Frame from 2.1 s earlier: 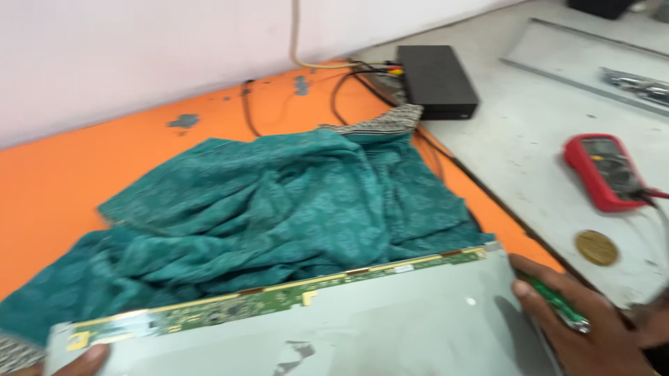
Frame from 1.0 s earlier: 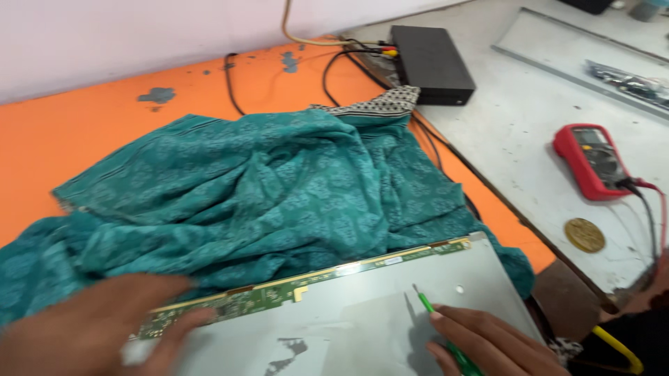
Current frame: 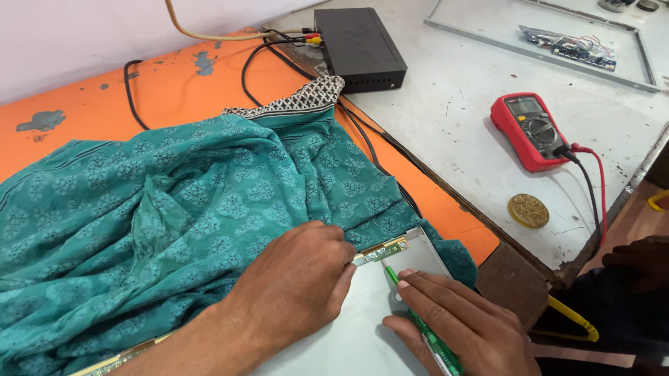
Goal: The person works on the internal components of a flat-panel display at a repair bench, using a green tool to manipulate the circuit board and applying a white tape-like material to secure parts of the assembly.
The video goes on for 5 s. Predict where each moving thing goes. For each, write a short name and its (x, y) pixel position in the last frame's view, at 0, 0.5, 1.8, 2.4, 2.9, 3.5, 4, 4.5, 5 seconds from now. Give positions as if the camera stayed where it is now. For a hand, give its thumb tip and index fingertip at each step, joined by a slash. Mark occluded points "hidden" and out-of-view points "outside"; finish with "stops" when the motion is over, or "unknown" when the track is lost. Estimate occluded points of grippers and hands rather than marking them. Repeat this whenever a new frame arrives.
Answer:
green screwdriver: (426, 332) (429, 324) (331, 352) outside outside outside (213, 375) outside outside
left hand: (349, 272)/(337, 276) (345, 278)/(332, 278) outside/(141, 366) (147, 375)/(153, 355) (146, 375)/(156, 348) outside/(84, 366) outside/(61, 368) outside outside
right hand: (393, 323)/(402, 290) (393, 326)/(400, 284) outside/(321, 334) outside/(239, 374) outside/(239, 373) outside outside outside outside

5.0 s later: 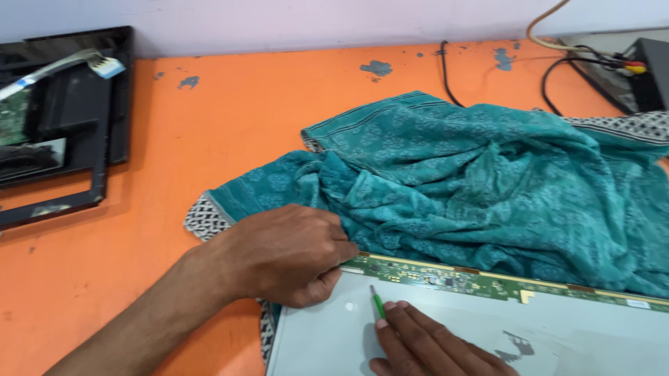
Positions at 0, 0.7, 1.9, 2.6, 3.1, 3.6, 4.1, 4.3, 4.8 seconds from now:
green screwdriver: (382, 310) (380, 314) (369, 296) (370, 298) (363, 295) (347, 292) (344, 290) (348, 290) (412, 306)
left hand: (324, 277)/(328, 265) (315, 285)/(354, 238) (336, 276)/(344, 264) (321, 278)/(362, 231) (311, 277)/(358, 230) (315, 269)/(353, 235) (312, 262)/(350, 237) (315, 264)/(350, 239) (361, 279)/(361, 257)
right hand: (379, 352)/(387, 319) (398, 344)/(388, 318) (366, 337)/(376, 306) (370, 335)/(375, 307) (370, 336)/(371, 308) (357, 331)/(358, 306) (344, 323)/(349, 301) (355, 326)/(353, 304) (414, 347)/(418, 322)

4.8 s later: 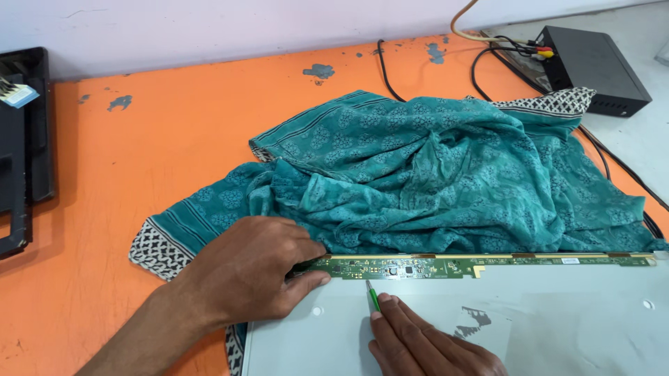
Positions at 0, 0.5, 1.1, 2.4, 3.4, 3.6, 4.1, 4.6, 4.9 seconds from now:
green screwdriver: (375, 303) (405, 305) (417, 301) (537, 324) (573, 332) (653, 326) outside outside outside
left hand: (321, 285)/(319, 263) (330, 287)/(318, 264) (339, 288)/(316, 269) (431, 284)/(415, 272) (418, 283)/(405, 270) (410, 281)/(393, 265) (515, 270)/(509, 259) (590, 265)/(571, 258) (588, 258)/(572, 252)
right hand: (381, 343)/(382, 318) (410, 339)/(412, 314) (422, 338)/(427, 316) (524, 333)/(497, 298) (577, 345)/(567, 302) (632, 330)/(624, 294) (667, 328)/(660, 292) outside outside/(665, 292)

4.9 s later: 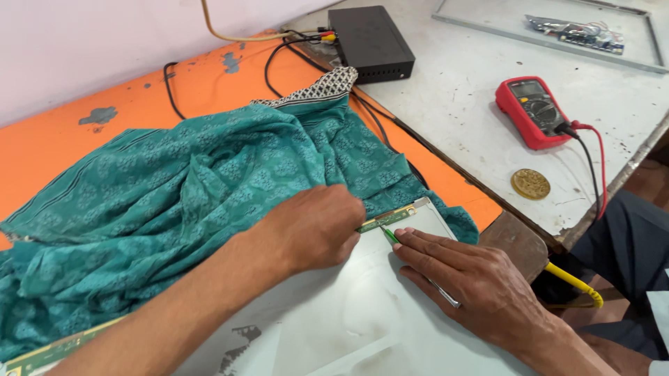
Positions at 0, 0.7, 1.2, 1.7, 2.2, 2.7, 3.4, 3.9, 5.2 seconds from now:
green screwdriver: (423, 272) (421, 277) (415, 282) (368, 266) (347, 279) (337, 290) (316, 297) (303, 299) (312, 290)
left hand: (348, 236)/(336, 234) (344, 237)/(341, 235) (338, 226)/(341, 234) (348, 222)/(349, 227) (340, 242)/(346, 233) (334, 252)/(338, 240) (334, 253)/(342, 238) (333, 252)/(340, 238) (327, 238)/(335, 236)
right hand: (413, 282)/(398, 249) (419, 296)/(389, 261) (419, 306)/(387, 265) (400, 310)/(360, 269) (373, 321)/(326, 278) (361, 336)/(314, 287) (341, 341)/(294, 295) (329, 343)/(277, 297) (338, 335)/(297, 287)

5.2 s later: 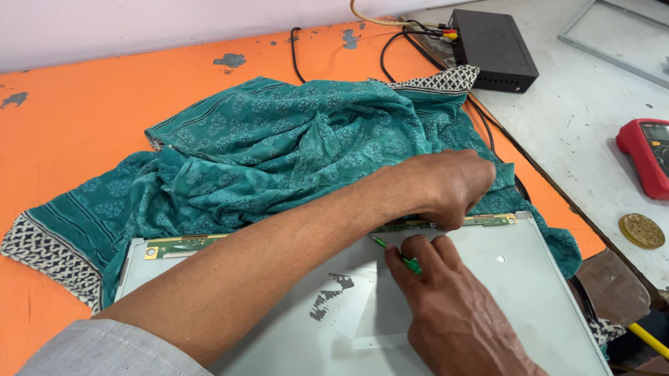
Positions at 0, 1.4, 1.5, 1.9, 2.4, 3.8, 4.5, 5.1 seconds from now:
green screwdriver: (406, 261) (364, 350) (366, 355) (381, 372) stops
translucent white plastic piece: hidden outside outside outside (555, 324) (375, 277) (298, 294) (305, 279)
left hand: (438, 216)/(447, 216) (295, 249)/(295, 240) (288, 247)/(283, 243) (285, 252)/(285, 251) (296, 255)/(299, 250) (298, 257)/(297, 243) (300, 256)/(289, 250) (301, 257)/(292, 249)
right hand: (427, 307)/(394, 253) (427, 373)/(430, 352) (470, 369)/(474, 341) (573, 375)/(527, 327) (499, 334)/(493, 287) (386, 305)/(381, 255) (362, 317)/(362, 264) (354, 309)/(360, 259)

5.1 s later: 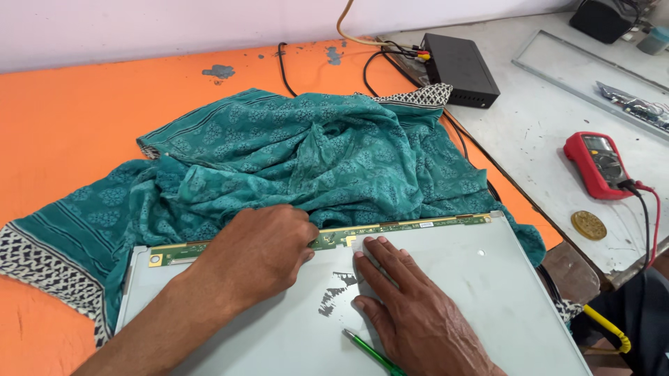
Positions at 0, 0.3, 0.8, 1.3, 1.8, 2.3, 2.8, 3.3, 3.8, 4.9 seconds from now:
translucent white plastic piece: (363, 256) (355, 256) (352, 258) (346, 264) (345, 264) (338, 273) (339, 283) (316, 286) (255, 293) (158, 312)
left hand: (308, 258)/(299, 251) (308, 255)/(297, 253) (306, 255)/(294, 254) (305, 253)/(293, 255) (306, 251)/(298, 253) (294, 251)/(297, 251) (306, 252)/(296, 256) (299, 253)/(309, 241) (244, 243)/(286, 236) (232, 227)/(288, 202)
right hand: (360, 303)/(361, 257) (365, 302)/(362, 260) (357, 307)/(362, 262) (360, 306)/(359, 258) (362, 306)/(357, 259) (363, 304)/(355, 262) (366, 308)/(349, 267) (358, 309)/(340, 274) (326, 318)/(313, 272) (279, 333)/(270, 277)

